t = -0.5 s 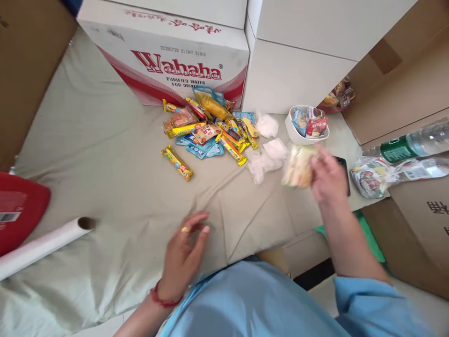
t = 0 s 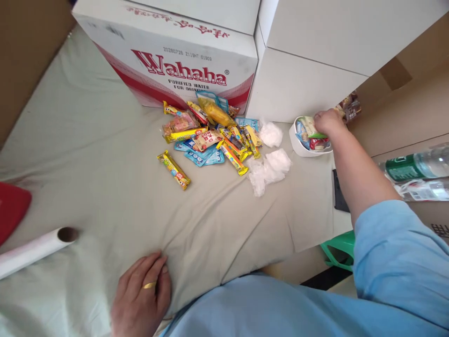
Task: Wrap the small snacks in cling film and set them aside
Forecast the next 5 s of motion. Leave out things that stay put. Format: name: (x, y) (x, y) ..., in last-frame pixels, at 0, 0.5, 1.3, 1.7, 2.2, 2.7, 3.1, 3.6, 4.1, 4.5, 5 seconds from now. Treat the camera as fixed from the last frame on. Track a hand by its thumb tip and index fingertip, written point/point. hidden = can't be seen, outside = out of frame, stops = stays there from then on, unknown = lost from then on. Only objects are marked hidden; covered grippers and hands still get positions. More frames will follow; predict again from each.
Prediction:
green-edged snack packet in cling film: (310, 151) (318, 126) stops
crumpled sheet of cling film: (260, 176) (260, 176) (260, 176) (260, 176) (260, 176) (263, 166) (276, 154) (272, 157) (269, 196) (265, 238) (255, 226)
folded square of cling film: (279, 161) (279, 161) (299, 158) (264, 218) (231, 227) (234, 237) (234, 234) (222, 232) (280, 179) stops
folded wad of cling film: hidden hidden (299, 160) (267, 224) (275, 224) (279, 155) (287, 148) (286, 151) stops
left hand: (165, 266)/(168, 258) (167, 265)/(170, 258) (166, 270)/(171, 263) (235, 266)/(232, 252) (223, 237)/(224, 236) (222, 247)/(226, 248) (221, 246)/(226, 248) (211, 247)/(212, 246) (279, 177)/(272, 165) (260, 234)/(253, 228) (211, 228)/(206, 225)

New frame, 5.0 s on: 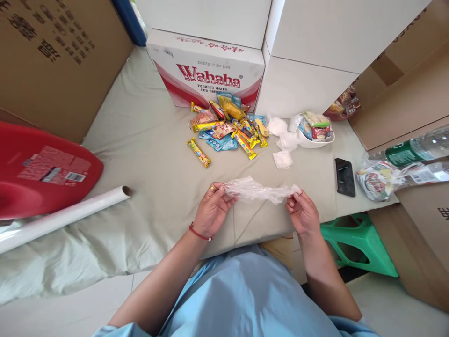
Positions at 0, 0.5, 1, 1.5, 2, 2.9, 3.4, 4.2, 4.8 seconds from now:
crumpled sheet of cling film: (261, 192) (241, 197) (255, 191) (282, 188) (265, 197) (242, 200) (242, 201) (242, 207) (241, 206)
left hand: (227, 187)/(222, 190) (219, 189)/(215, 193) (217, 183)/(229, 189) (270, 216)/(262, 208) (250, 196)/(249, 204) (198, 205)/(191, 202) (215, 203)/(217, 181) (230, 192)/(234, 177) (222, 199)/(217, 178)
right hand: (292, 193)/(294, 195) (260, 203)/(264, 193) (271, 192)/(270, 198) (269, 198)/(268, 205) (271, 203)/(268, 205) (283, 192)/(283, 192) (268, 187)/(266, 174) (228, 282)/(214, 275) (277, 200)/(273, 187)

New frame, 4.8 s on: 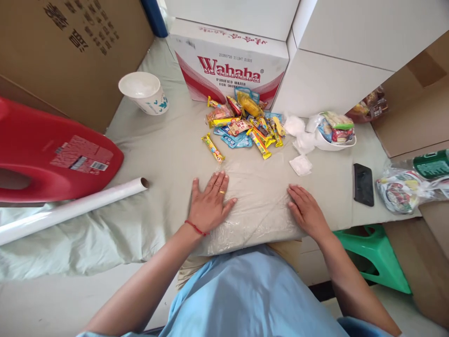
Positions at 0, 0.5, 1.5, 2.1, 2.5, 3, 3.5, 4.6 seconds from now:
golden yellow snack packet: (250, 106) (249, 105) (247, 197) (250, 195) stops
crumpled sheet of cling film: (254, 206) (254, 204) (255, 211) (250, 213) (250, 208) (247, 206) (247, 203) (246, 186)
left hand: (235, 198)/(231, 176) (235, 200)/(231, 179) (234, 200)/(231, 179) (228, 200)/(227, 179) (210, 236)/(227, 220) (213, 222)/(221, 212) (210, 199)/(213, 202) (192, 198)/(191, 192)
right hand: (290, 203)/(286, 189) (247, 126)/(244, 126) (248, 203)/(241, 188) (257, 205)/(252, 188) (282, 229)/(276, 228) (277, 235)/(276, 220) (286, 201)/(287, 203) (274, 165)/(273, 166)

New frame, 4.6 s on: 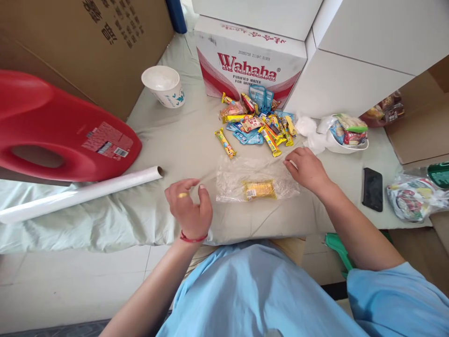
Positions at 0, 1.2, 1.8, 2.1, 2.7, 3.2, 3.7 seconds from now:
golden yellow snack packet: (259, 189) (258, 188) (259, 184) (258, 184) (250, 184) (270, 176) (361, 164)
crumpled sheet of cling film: (255, 181) (256, 190) (274, 184) (272, 185) (250, 184) (271, 174) (361, 163)
left hand: (205, 188)/(204, 182) (207, 177)/(211, 172) (264, 196)/(269, 188) (262, 204)/(269, 188) (256, 210)/(261, 194) (205, 219)/(212, 212) (204, 217)/(212, 210)
right hand: (283, 163)/(282, 164) (257, 197)/(253, 197) (265, 211)/(254, 203) (287, 187)/(290, 177) (251, 178)/(250, 180) (273, 182)/(268, 173) (371, 156)/(370, 154)

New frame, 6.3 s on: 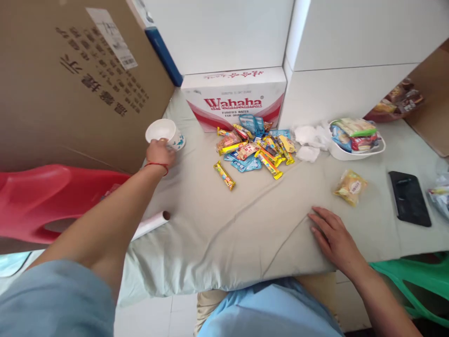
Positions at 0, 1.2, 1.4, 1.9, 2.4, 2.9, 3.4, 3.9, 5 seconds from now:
folded square of cling film: (307, 154) (307, 154) (307, 154) (307, 154) (307, 154) (307, 154) (307, 154) (307, 154) (275, 207)
white paper bowl with blue pattern: (165, 135) (260, 245) (259, 243) (269, 242) (371, 227) (447, 47) hidden hidden hidden
large crumpled ball of cling film: (163, 134) (257, 246) (273, 247) (295, 126) stops
left hand: (174, 137)/(166, 141) (241, 256)/(249, 242) (245, 261)/(254, 246) (250, 266)/(261, 266) (245, 257)/(255, 246) (218, 253)/(221, 244) (218, 251)/(221, 245) (218, 253)/(222, 246) (265, 207)/(263, 210)
right hand: (313, 228)/(305, 216) (263, 245)/(259, 243) (281, 252)/(265, 239) (329, 165)/(329, 150) (391, 260)/(375, 253) (443, 56)/outside (397, 196)/(391, 195) (329, 160)/(326, 160) (279, 212)/(281, 213)

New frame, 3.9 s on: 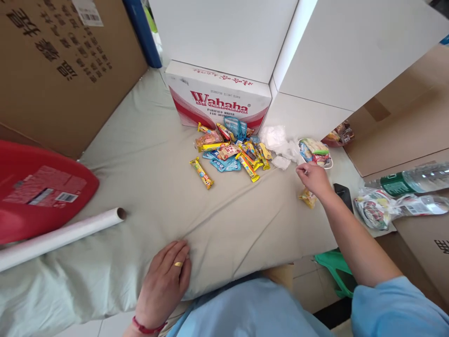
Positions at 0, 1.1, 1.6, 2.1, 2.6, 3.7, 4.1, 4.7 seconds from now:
folded square of cling film: (281, 163) (253, 207) (248, 212) (248, 203) (243, 205) (246, 219) (252, 212) (253, 211)
left hand: (187, 257)/(193, 248) (244, 207)/(240, 210) (244, 208)/(239, 215) (230, 197)/(228, 202) (232, 198)/(230, 205) (236, 206)/(233, 209) (236, 203)/(240, 210) (222, 192)/(218, 197)
right hand: (297, 170)/(295, 170) (256, 212)/(257, 213) (255, 215)/(256, 217) (269, 211)/(270, 215) (257, 214)/(252, 214) (256, 210)/(255, 206) (265, 205)/(263, 206) (286, 207)/(283, 209)

